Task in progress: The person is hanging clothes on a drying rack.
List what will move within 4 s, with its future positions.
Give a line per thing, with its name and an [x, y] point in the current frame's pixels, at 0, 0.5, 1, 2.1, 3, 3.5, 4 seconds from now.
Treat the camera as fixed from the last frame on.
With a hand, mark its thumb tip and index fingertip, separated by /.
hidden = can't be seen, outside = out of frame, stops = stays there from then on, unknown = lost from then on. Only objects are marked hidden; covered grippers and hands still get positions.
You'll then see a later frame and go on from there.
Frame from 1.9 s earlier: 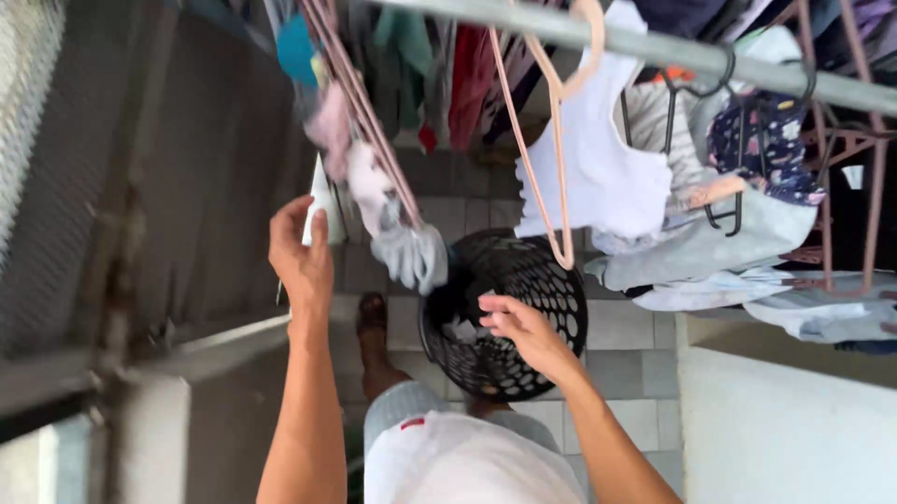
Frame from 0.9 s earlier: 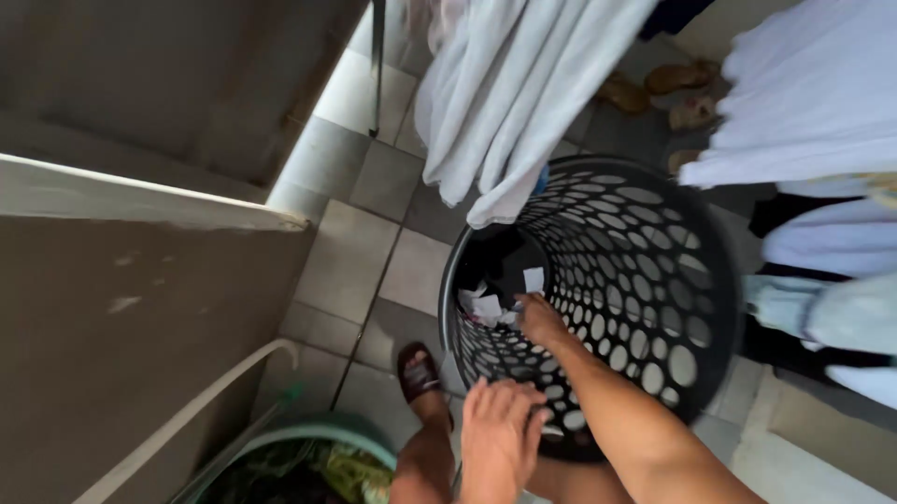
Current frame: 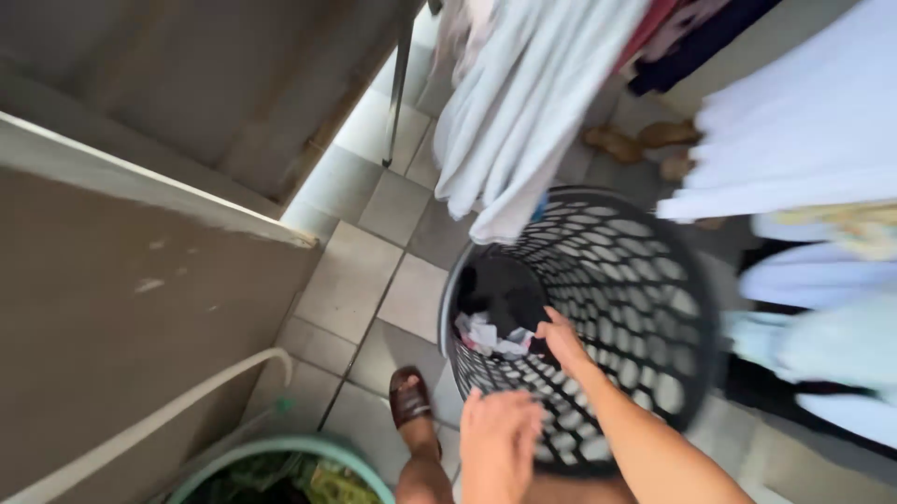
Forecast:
black cloth garment: [516, 305] [706, 500] outside outside hidden hidden outside
left hand: [539, 425]/[537, 415] [568, 428]/[568, 413] outside [481, 502]/[487, 496] unknown
right hand: [543, 330]/[540, 307] outside/[666, 463] [755, 455]/[726, 394] [713, 335]/[704, 312] outside outside outside

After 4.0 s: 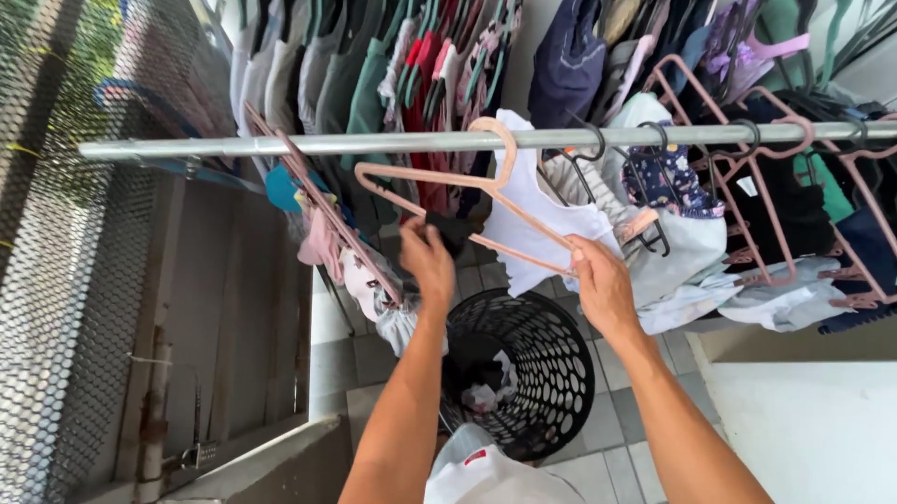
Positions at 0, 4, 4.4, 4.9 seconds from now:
pink plastic hanger: [474, 210] hidden hidden [437, 221]
bundle of white and grey socks: [488, 388] [467, 383] [479, 394] [495, 380]
left hand: [431, 227]/[419, 221] [510, 412]/[509, 416] [514, 410]/[509, 409] [476, 423]/[468, 416]
right hand: [579, 251]/[570, 237] [464, 371]/[470, 366] [484, 400]/[478, 385] [514, 369]/[502, 364]

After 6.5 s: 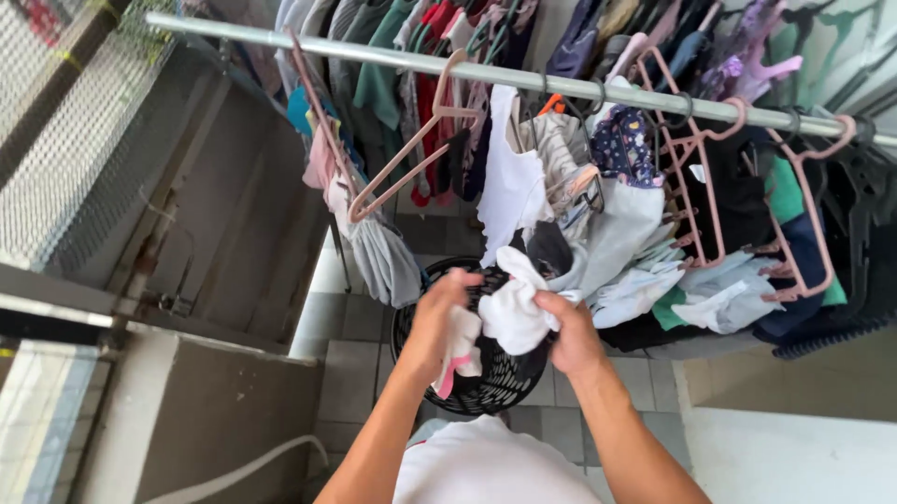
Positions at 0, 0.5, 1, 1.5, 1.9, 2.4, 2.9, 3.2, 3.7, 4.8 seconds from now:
pink plastic hanger: [416, 151] [416, 151] [416, 151] [416, 151] [416, 151] [416, 151] [416, 151] [439, 148] [439, 144] [448, 133]
bundle of white and grey socks: [502, 315] [483, 331] [500, 322] [454, 294] [394, 288] [413, 298] [358, 238] [399, 259] [401, 261] [399, 246]
small black garment: [549, 249] [506, 320] [536, 359] [512, 298] [496, 259] [525, 203] [485, 199] [435, 189] [434, 202] [429, 194]
small black garment with print: [488, 283] [421, 323] [427, 334] [397, 291] [325, 294] [318, 253] [310, 208] [348, 238] [356, 246] [363, 236]
left hand: [456, 276]/[478, 282] [447, 293]/[477, 278] [457, 304]/[487, 298] [469, 298]/[454, 269] [387, 282]/[373, 263] [410, 300]/[401, 279] [373, 226]/[355, 194] [400, 251]/[406, 218] [409, 260]/[411, 225] [418, 239]/[397, 204]
right hand: [544, 298]/[521, 279] [486, 358]/[485, 290] [552, 284]/[520, 273] [483, 283]/[481, 254] [524, 253]/[507, 245] [517, 212]/[514, 207] [481, 201]/[474, 194] [425, 180]/[426, 174] [412, 186]/[412, 175] [424, 189]/[427, 188]

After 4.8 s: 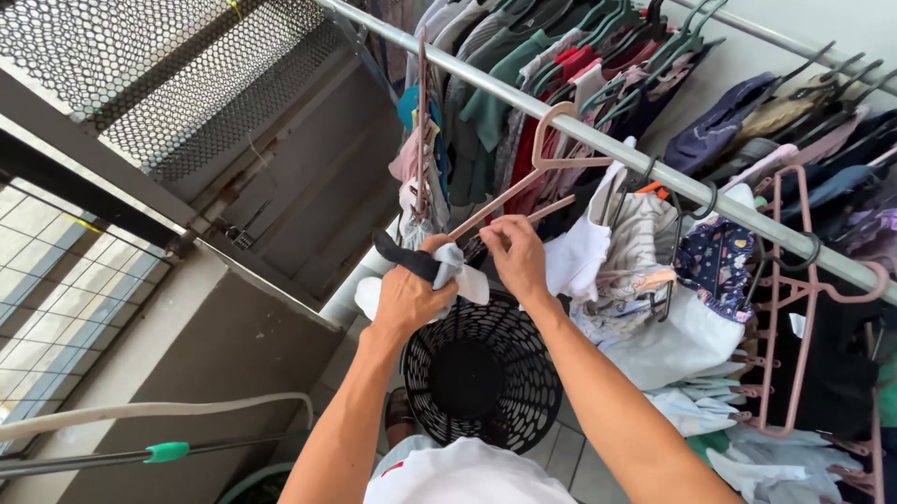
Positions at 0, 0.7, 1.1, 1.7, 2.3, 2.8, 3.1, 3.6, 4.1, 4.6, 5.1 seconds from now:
pink plastic hanger: [526, 193] [508, 175] [503, 193] [503, 193] [503, 193] [506, 189] [519, 183] [519, 176] [510, 181] [515, 177] [490, 172]
bundle of white and grey socks: [435, 280] [434, 282] [393, 319] [430, 336] [467, 310] [390, 279] [420, 270] [412, 271] [400, 267] stops
small black garment: [475, 252] [456, 244] [454, 247] [450, 253] stops
small black garment with print: [405, 258] [373, 275] [412, 262] [548, 233] [509, 266] [520, 260] [549, 221] [499, 223] [484, 229] stops
left hand: [455, 281]/[449, 240] [454, 286]/[445, 250] [470, 329]/[448, 296] [420, 326]/[429, 309] [511, 304]/[490, 293] [431, 250]/[409, 222] [446, 261]/[439, 248] [443, 265]/[441, 245] [429, 257]/[426, 237] [420, 248]/[419, 231] [423, 253]/[417, 239]
right hand: [484, 232]/[487, 232] [489, 238]/[484, 230] [444, 279]/[446, 266] [602, 193]/[583, 196] [540, 253]/[516, 246] [533, 263]/[520, 250] [542, 229]/[537, 236] [516, 214]/[501, 206] [552, 208]/[542, 196] [519, 238]/[509, 221] [524, 156]/[523, 135]

